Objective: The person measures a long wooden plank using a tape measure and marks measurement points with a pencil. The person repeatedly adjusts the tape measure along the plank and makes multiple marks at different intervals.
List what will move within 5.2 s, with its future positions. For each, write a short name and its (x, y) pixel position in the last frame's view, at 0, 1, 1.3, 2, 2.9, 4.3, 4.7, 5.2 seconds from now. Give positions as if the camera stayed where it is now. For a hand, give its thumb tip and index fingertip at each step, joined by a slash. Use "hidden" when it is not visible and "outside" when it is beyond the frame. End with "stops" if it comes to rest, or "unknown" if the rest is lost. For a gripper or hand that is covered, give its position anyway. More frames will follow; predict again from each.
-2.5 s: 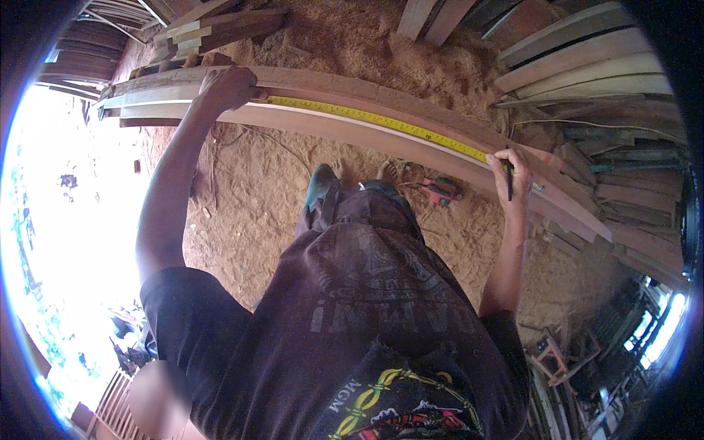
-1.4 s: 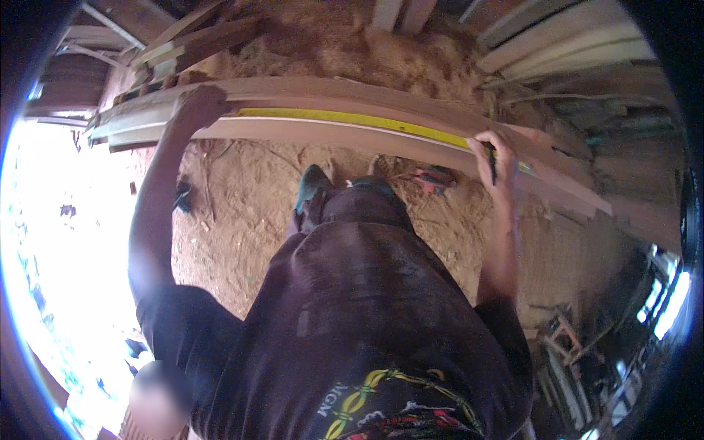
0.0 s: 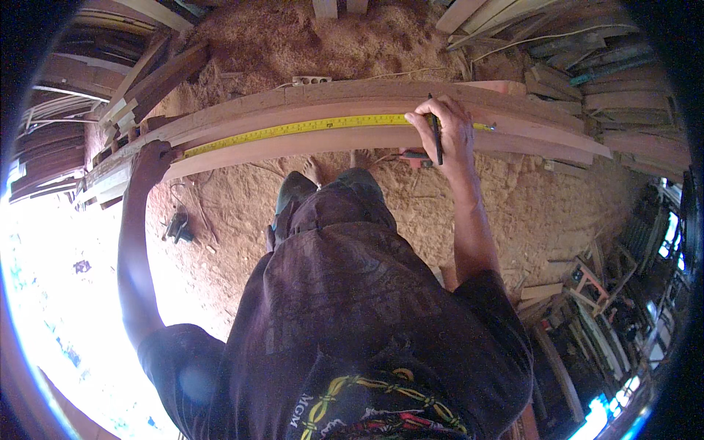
dark blue pencil: (437, 132) (438, 101) (433, 102) (443, 106) (432, 107) stops
left hand: (175, 153)/(167, 158) (175, 154)/(166, 155) (178, 153)/(166, 154) (182, 151)/(169, 153) (174, 154)/(165, 156) (169, 160)/(165, 157) (165, 166)/(169, 154) (177, 150)/(163, 157)
right hand: (408, 116)/(421, 114) (407, 101)/(399, 99) (403, 106)/(399, 107) (410, 107)/(405, 107) (403, 113)/(400, 109) stops

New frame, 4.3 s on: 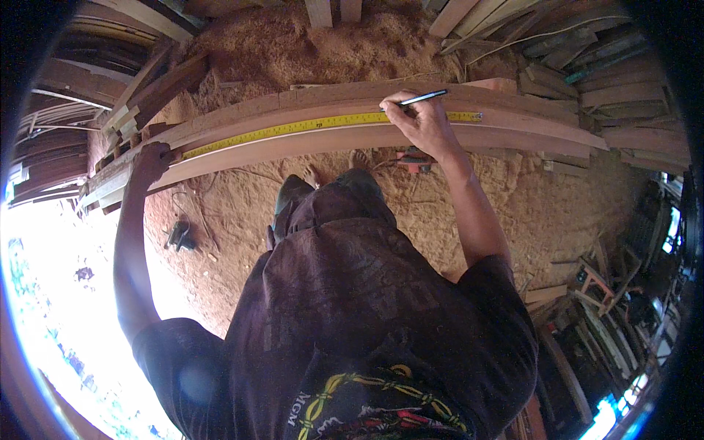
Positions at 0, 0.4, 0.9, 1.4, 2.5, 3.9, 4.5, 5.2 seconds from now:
yellow tape measure: (315, 123) (315, 123) (316, 123) (316, 123) (316, 125) (307, 126) (287, 125) (272, 128)
dark blue pencil: (416, 99) (415, 99) (416, 99) (417, 98) (412, 100) (419, 97) (298, 97) (288, 104)
left hand: (170, 163)/(166, 160) (166, 169)/(170, 158) (177, 153)/(164, 159) (174, 153)/(166, 158) (177, 154)/(164, 160) (185, 152)/(172, 157) (196, 146)/(182, 148) (197, 146)/(182, 149)
right hand: (386, 108)/(386, 105) (385, 108)/(387, 105) (385, 109)/(386, 104) (384, 108)/(385, 105) (380, 108)/(381, 104) (385, 102)/(382, 101) (270, 115)/(273, 113) (264, 123)/(268, 119)

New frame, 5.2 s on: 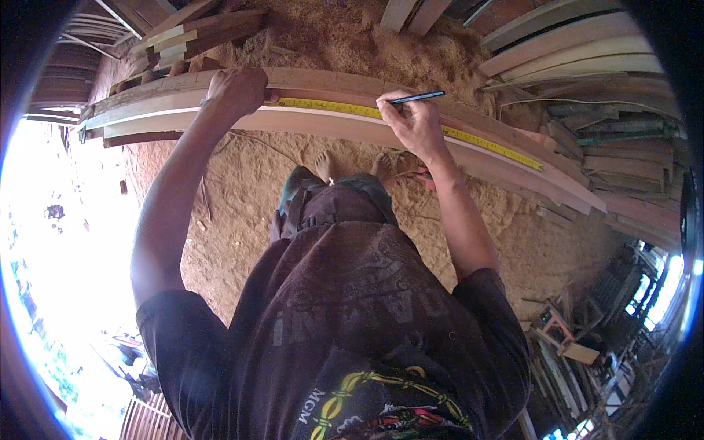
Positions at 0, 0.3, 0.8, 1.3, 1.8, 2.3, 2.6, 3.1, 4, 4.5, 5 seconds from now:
yellow tape measure: (368, 111) (369, 113) (368, 112) (368, 112) (373, 113) (372, 114) (372, 114) (371, 114) (372, 113) (392, 118) (405, 123)
dark blue pencil: (411, 98) (411, 99) (410, 100) (409, 99) (417, 100) (414, 101) (414, 101) (413, 102) (413, 100) (501, 160) (513, 168)
left hand: (276, 97)/(252, 94) (277, 95)/(254, 94) (277, 97)/(253, 94) (274, 96)/(252, 93) (274, 97)/(252, 94) (273, 97)/(253, 95) (273, 98)/(253, 95) (273, 97)/(253, 95) (273, 96)/(253, 93) (271, 96)/(249, 98) (250, 101)/(233, 99)
right hand: (381, 105)/(381, 102) (380, 103)/(379, 100) (380, 105)/(380, 104) (379, 103)/(378, 102) (384, 104)/(382, 103) (384, 105)/(383, 103) (384, 108)/(385, 106) (384, 105)/(383, 103) (385, 105)/(384, 101) (490, 141)/(499, 132) (506, 153)/(513, 151)

